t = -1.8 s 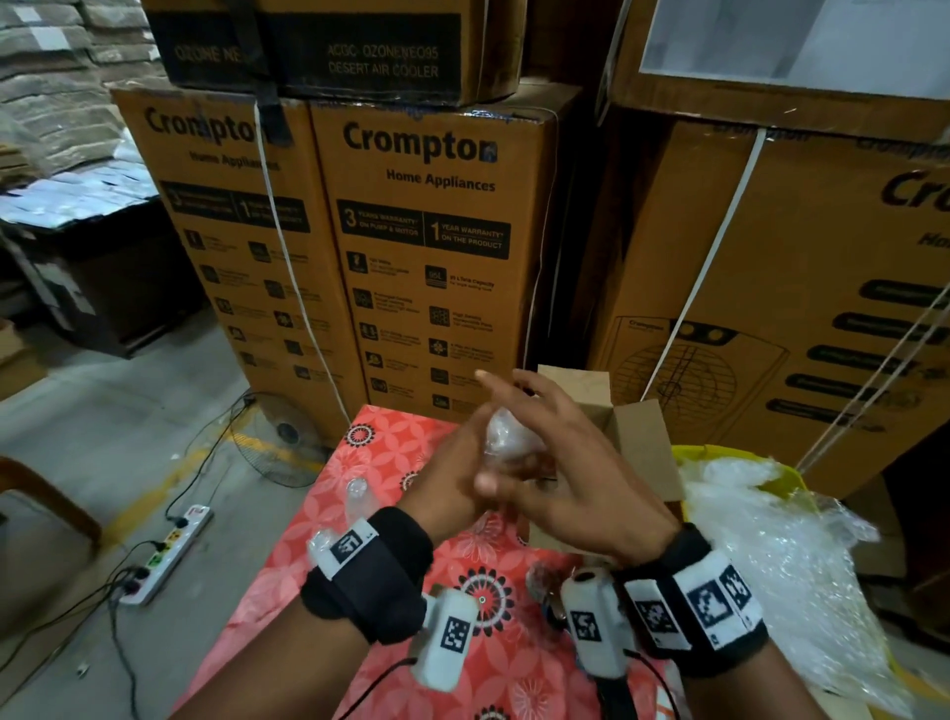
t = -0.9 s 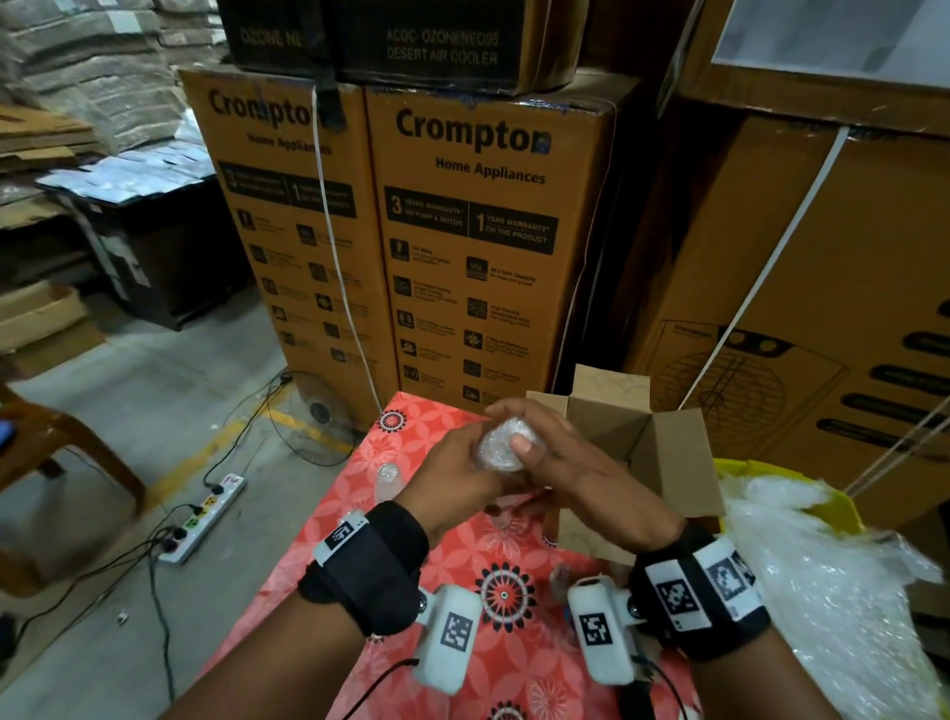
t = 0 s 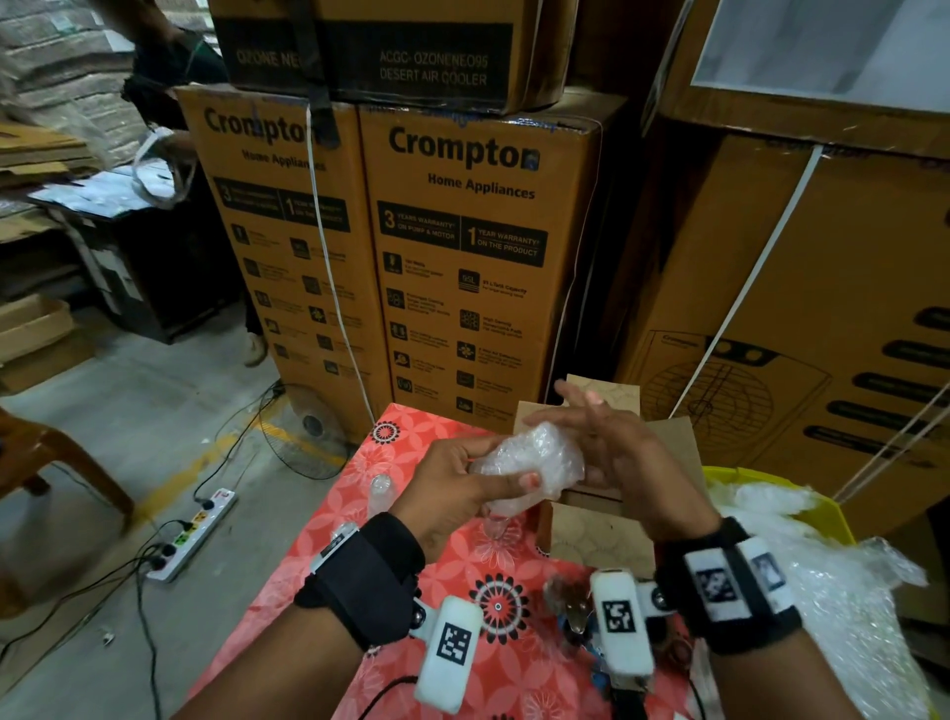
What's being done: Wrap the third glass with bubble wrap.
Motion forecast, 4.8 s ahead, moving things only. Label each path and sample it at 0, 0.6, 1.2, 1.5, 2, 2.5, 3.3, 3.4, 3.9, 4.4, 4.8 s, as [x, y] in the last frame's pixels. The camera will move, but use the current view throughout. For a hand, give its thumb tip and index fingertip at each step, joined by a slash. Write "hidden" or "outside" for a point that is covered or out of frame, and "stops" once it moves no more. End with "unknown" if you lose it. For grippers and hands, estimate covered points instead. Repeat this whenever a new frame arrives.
glass wrapped in bubble wrap: [531, 465] [527, 473] [522, 456] [522, 457] [516, 453] [534, 452] [534, 442] [531, 450] [524, 447] [518, 469] [504, 474]
left hand: [533, 478]/[529, 448] [527, 468]/[526, 447] [519, 461]/[508, 429] [526, 461]/[505, 428] [522, 446]/[502, 429] [501, 432]/[478, 410] [488, 443]/[510, 441] [489, 432]/[514, 446] [496, 420]/[507, 443] [519, 423]/[540, 429] [519, 554]/[517, 473]
right hand: [587, 387]/[532, 417] [534, 481]/[524, 446] [529, 458]/[530, 453] [518, 469]/[518, 409] [533, 462]/[520, 434] [534, 451]/[526, 422] [537, 458]/[522, 421] [537, 468]/[516, 430] [522, 467]/[526, 407] [498, 492]/[515, 431] [507, 523]/[503, 422]

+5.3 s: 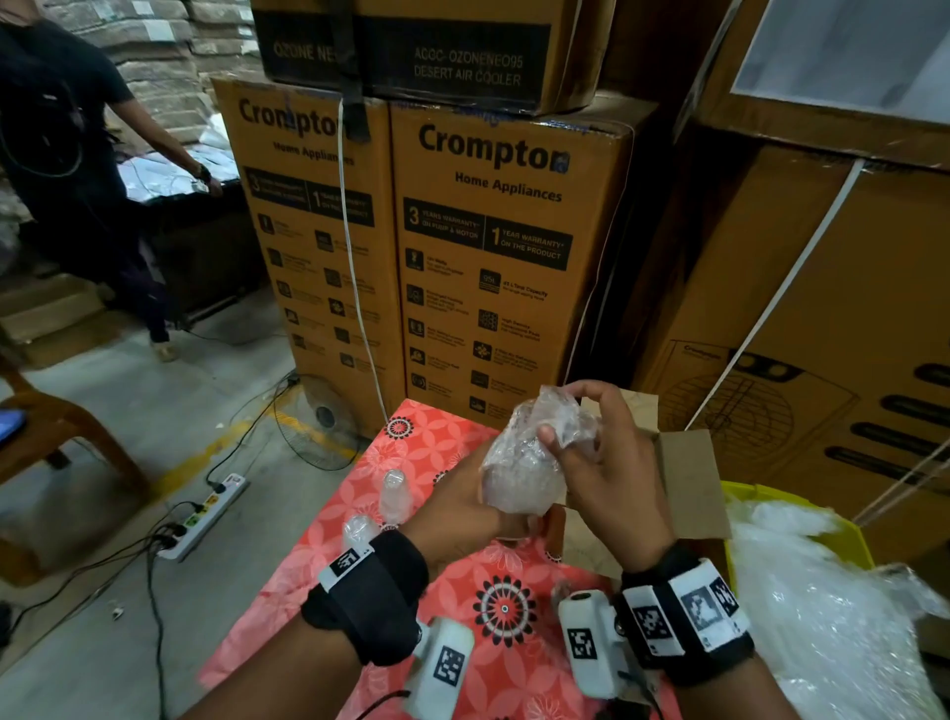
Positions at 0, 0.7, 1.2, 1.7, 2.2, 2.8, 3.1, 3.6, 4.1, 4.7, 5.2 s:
glass wrapped in bubble wrap: [528, 463] [546, 442] [549, 439] [544, 441] [537, 431] [534, 440] [545, 439] [534, 443] [541, 453] [532, 451] [535, 442]
left hand: [538, 525]/[533, 443] [561, 492]/[534, 412] [565, 490]/[538, 399] [555, 490]/[530, 398] [546, 476]/[528, 397] [544, 478]/[528, 406] [553, 477]/[535, 406] [548, 479]/[534, 406] [541, 484]/[541, 417] [546, 485]/[526, 397] [555, 478]/[531, 395]
right hand: [547, 428]/[564, 395] [598, 412]/[621, 389] [548, 414]/[556, 406] [561, 406]/[542, 403] [553, 406]/[550, 404] [555, 391]/[554, 404] [559, 386]/[557, 399] [557, 413]/[554, 420] [556, 431]/[572, 385] [563, 438]/[548, 417] [562, 409]/[577, 389]

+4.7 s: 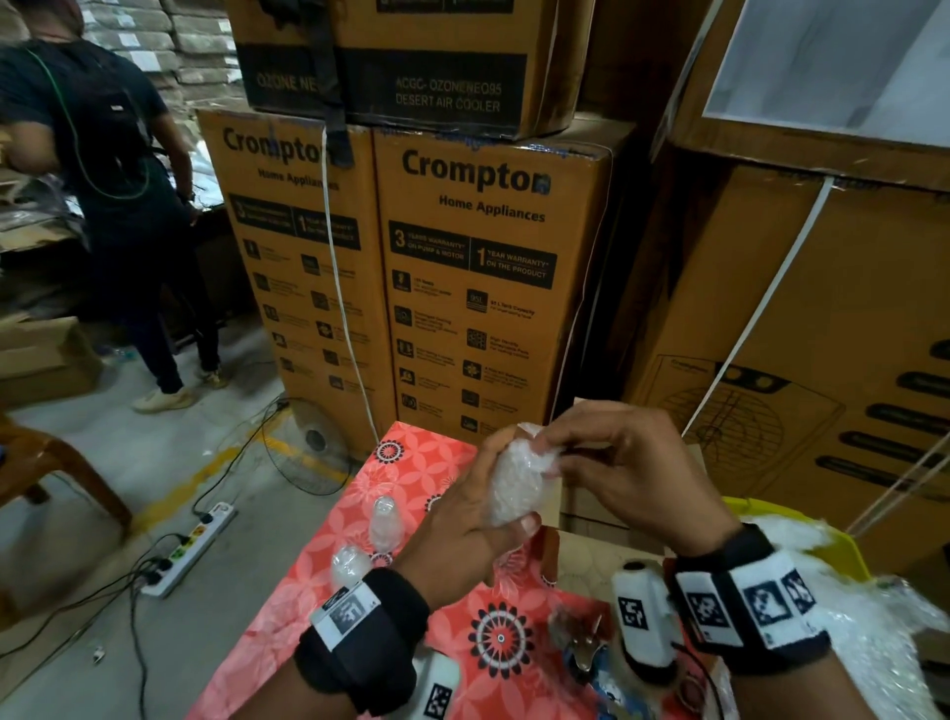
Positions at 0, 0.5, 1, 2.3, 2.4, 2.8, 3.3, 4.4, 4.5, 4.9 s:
glass wrapped in bubble wrap: [520, 480] [522, 470] [518, 463] [514, 507] [510, 504] [502, 512] [492, 522] [399, 582] [389, 589] [355, 614]
left hand: [535, 513]/[512, 423] [543, 506]/[517, 421] [548, 498]/[512, 409] [539, 532]/[542, 473] [545, 518]/[542, 474] [526, 521]/[525, 518] [541, 530]/[526, 475] [433, 605]/[397, 537] [416, 619]/[386, 549] [387, 622]/[366, 588]
right hand: [550, 465]/[534, 445] [548, 436]/[561, 416] [538, 454]/[539, 439] [509, 436]/[517, 477] [509, 442]/[501, 454] [462, 472]/[471, 490] [467, 452]/[480, 496] [392, 552]/[370, 559] [380, 560]/[359, 560] [348, 600]/[360, 583]

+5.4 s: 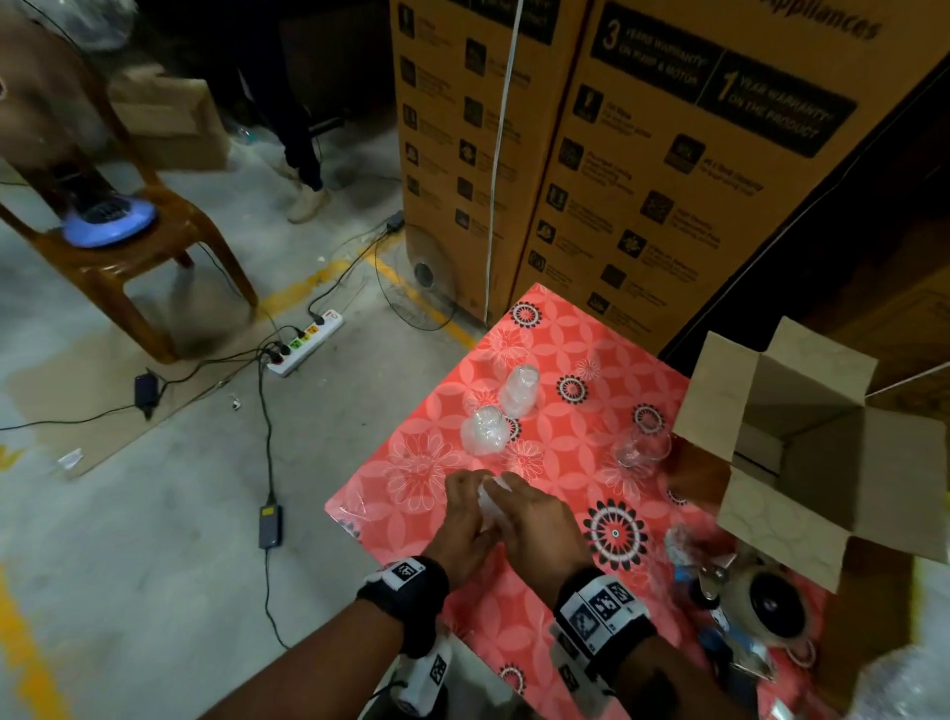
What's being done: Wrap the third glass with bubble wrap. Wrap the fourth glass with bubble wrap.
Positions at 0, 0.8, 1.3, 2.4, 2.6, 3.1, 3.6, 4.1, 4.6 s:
glass wrapped in bubble wrap: [491, 503] [440, 468] [443, 465] [460, 463] [452, 468] [447, 463] stops
clear drinking glass: [640, 450] [640, 450] [640, 450] [640, 450] [640, 450] [640, 450] [640, 450] [640, 454] [618, 525]
left hand: [493, 525]/[505, 485] [441, 477]/[451, 443] [447, 473]/[459, 452] [457, 459]/[459, 457] [456, 462]/[450, 456] [467, 463]/[434, 435] [447, 479]/[427, 420] [502, 486]/[497, 422] [561, 536]/[580, 477]
right hand: [499, 519]/[481, 483] [448, 479]/[434, 456] [456, 464]/[442, 440] [545, 466]/[546, 448] [579, 477]/[576, 465] [592, 511]/[586, 509] [618, 514]/[608, 513] [641, 476]/[649, 448] [609, 533]/[617, 559]

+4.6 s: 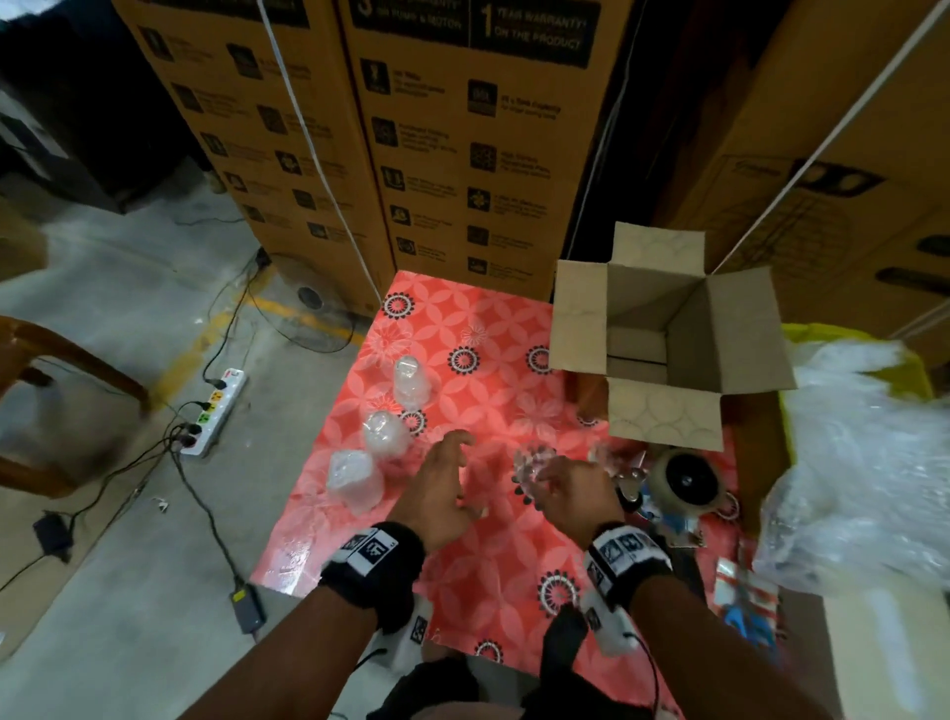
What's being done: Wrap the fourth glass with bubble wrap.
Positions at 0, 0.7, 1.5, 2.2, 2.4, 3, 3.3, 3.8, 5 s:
clear drinking glass: [536, 471] hidden hidden hidden hidden hidden hidden [574, 525] [545, 523]
small wad of bubble wrap: hidden hidden hidden outside outside [849, 354] [788, 367] [667, 408] [548, 519]
left hand: [479, 506]/[478, 444] [587, 550]/[591, 459] [805, 450]/[802, 355] [805, 446]/[825, 384] [866, 404]/[873, 338] [794, 385]/[785, 340] [727, 397]/[734, 341] [617, 421]/[615, 392] [563, 545]/[561, 508]
right hand: [527, 482]/[543, 502] [634, 523]/[623, 481] [857, 336]/[848, 328] outside outside [805, 385]/[830, 317] [764, 384]/[759, 332] [659, 416]/[645, 381] [552, 515]/[542, 493]

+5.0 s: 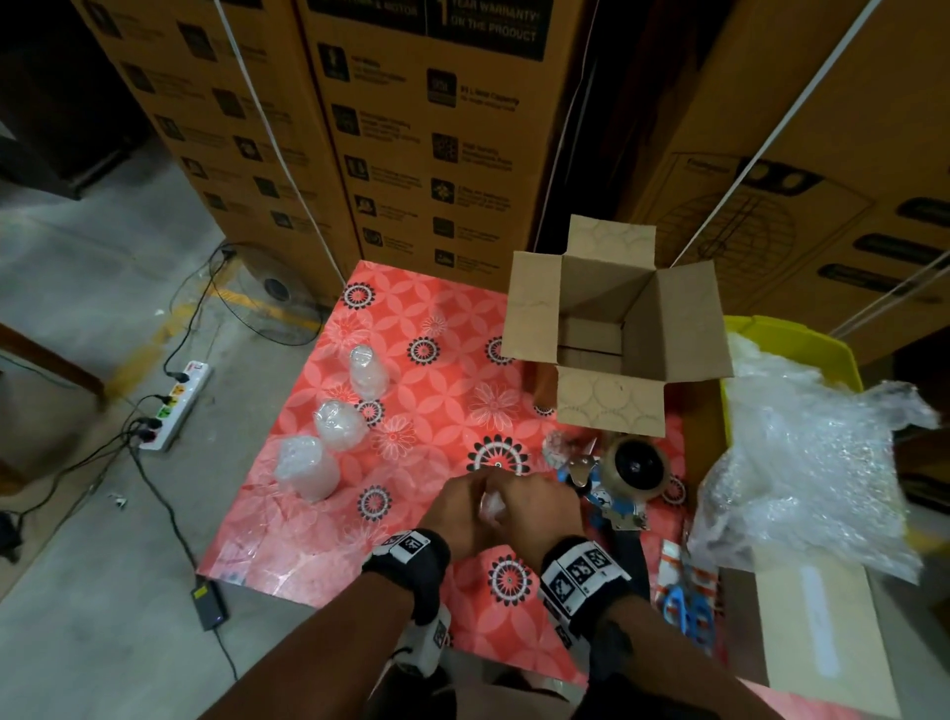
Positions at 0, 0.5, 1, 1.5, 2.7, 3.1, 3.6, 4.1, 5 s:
clear drinking glass: [491, 508] [494, 509] [499, 509] [511, 511] [522, 507] stops
small wad of bubble wrap: [491, 503] [494, 506] [499, 505] [512, 510] [522, 510] stops
large bubble wrap sheet: [809, 475] [809, 475] [809, 475] [809, 475] [816, 470] [815, 468] [774, 412] [742, 379] [839, 447]
left hand: [511, 530]/[510, 494] [514, 537]/[512, 489] [515, 538]/[512, 486] [514, 528]/[530, 480] [746, 529]/[748, 492] [746, 486]/[745, 482] [728, 358]/[725, 357] [694, 344]/[710, 340] [775, 467]/[820, 421]
right hand: [499, 501]/[491, 480] [513, 490]/[500, 485] [523, 503]/[502, 498] [609, 487]/[590, 477] [843, 429]/[839, 437] [841, 440]/[848, 433] [810, 464]/[785, 438] [855, 432]/[841, 438] [832, 545]/[841, 511]

